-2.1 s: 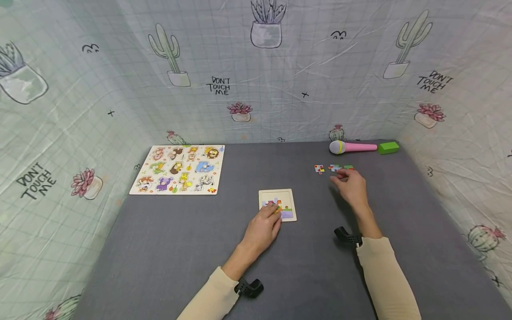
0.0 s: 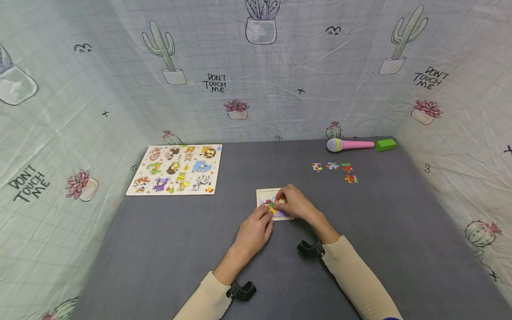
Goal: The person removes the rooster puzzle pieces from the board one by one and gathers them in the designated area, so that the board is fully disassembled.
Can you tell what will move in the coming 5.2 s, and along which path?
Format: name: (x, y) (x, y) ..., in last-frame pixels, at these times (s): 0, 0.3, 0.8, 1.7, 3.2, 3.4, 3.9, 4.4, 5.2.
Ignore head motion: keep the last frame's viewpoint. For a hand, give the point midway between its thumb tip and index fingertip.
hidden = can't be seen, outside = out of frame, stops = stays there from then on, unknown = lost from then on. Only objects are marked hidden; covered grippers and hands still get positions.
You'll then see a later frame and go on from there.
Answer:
green and orange center jigsaw piece: (274, 204) (274, 204) (274, 203) (274, 204) (275, 201) (275, 198) (293, 180) (320, 177) (335, 178)
right hand: (274, 204) (275, 204) (275, 205) (275, 199) (275, 202) (277, 200) (295, 184) (321, 177) (338, 178)

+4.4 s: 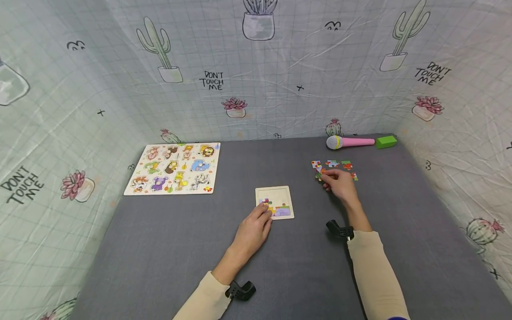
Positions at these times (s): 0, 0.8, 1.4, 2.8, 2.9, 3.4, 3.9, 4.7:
green and orange center jigsaw piece: (320, 175) (335, 176) stops
right hand: (320, 175) (338, 177) (337, 179) (278, 190) (274, 192) (265, 201) (265, 201) (267, 197)

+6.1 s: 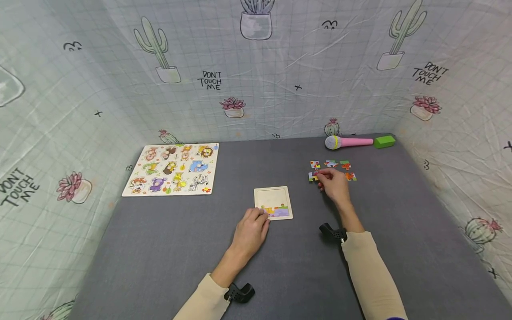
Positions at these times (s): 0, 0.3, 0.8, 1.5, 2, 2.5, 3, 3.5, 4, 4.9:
right hand: (316, 174) (321, 174) (319, 177) (318, 177) (314, 175) (301, 183) (285, 198) (281, 205) stops

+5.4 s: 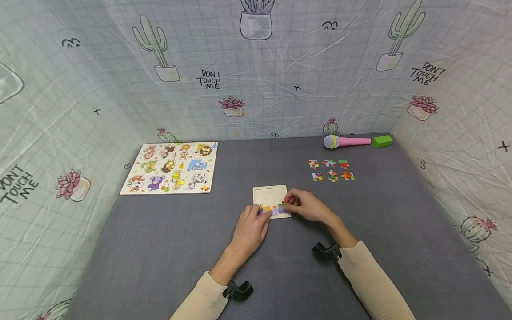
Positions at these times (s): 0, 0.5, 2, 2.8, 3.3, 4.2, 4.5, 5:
purple and green corner jigsaw piece: (283, 208) (293, 199) (348, 185) (353, 188) stops
right hand: (283, 207) (293, 198) (352, 183) (358, 188) (358, 188) (328, 179) (312, 182) (289, 193)

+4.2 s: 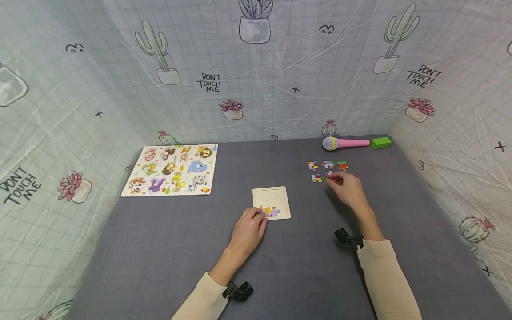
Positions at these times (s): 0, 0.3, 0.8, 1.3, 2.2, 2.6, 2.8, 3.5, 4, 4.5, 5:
yellow and purple edge jigsaw piece: (270, 212) (270, 212) (270, 212) (270, 212) (270, 211) (270, 210) (271, 210) (283, 201) (306, 190) (321, 184) (335, 187)
right hand: (327, 180) (311, 183) (288, 194) (275, 206) (272, 213) (272, 211) (273, 211) (286, 198) (308, 187) (326, 183) (339, 185)

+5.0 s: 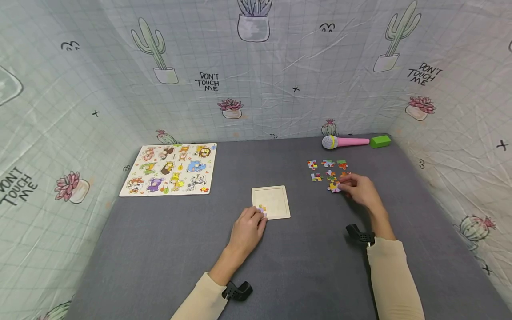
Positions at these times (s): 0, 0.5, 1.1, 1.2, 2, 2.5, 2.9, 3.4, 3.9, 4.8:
right hand: (338, 184) (340, 187) (337, 188) (338, 188) (328, 181) (305, 180) (280, 191) (262, 208) stops

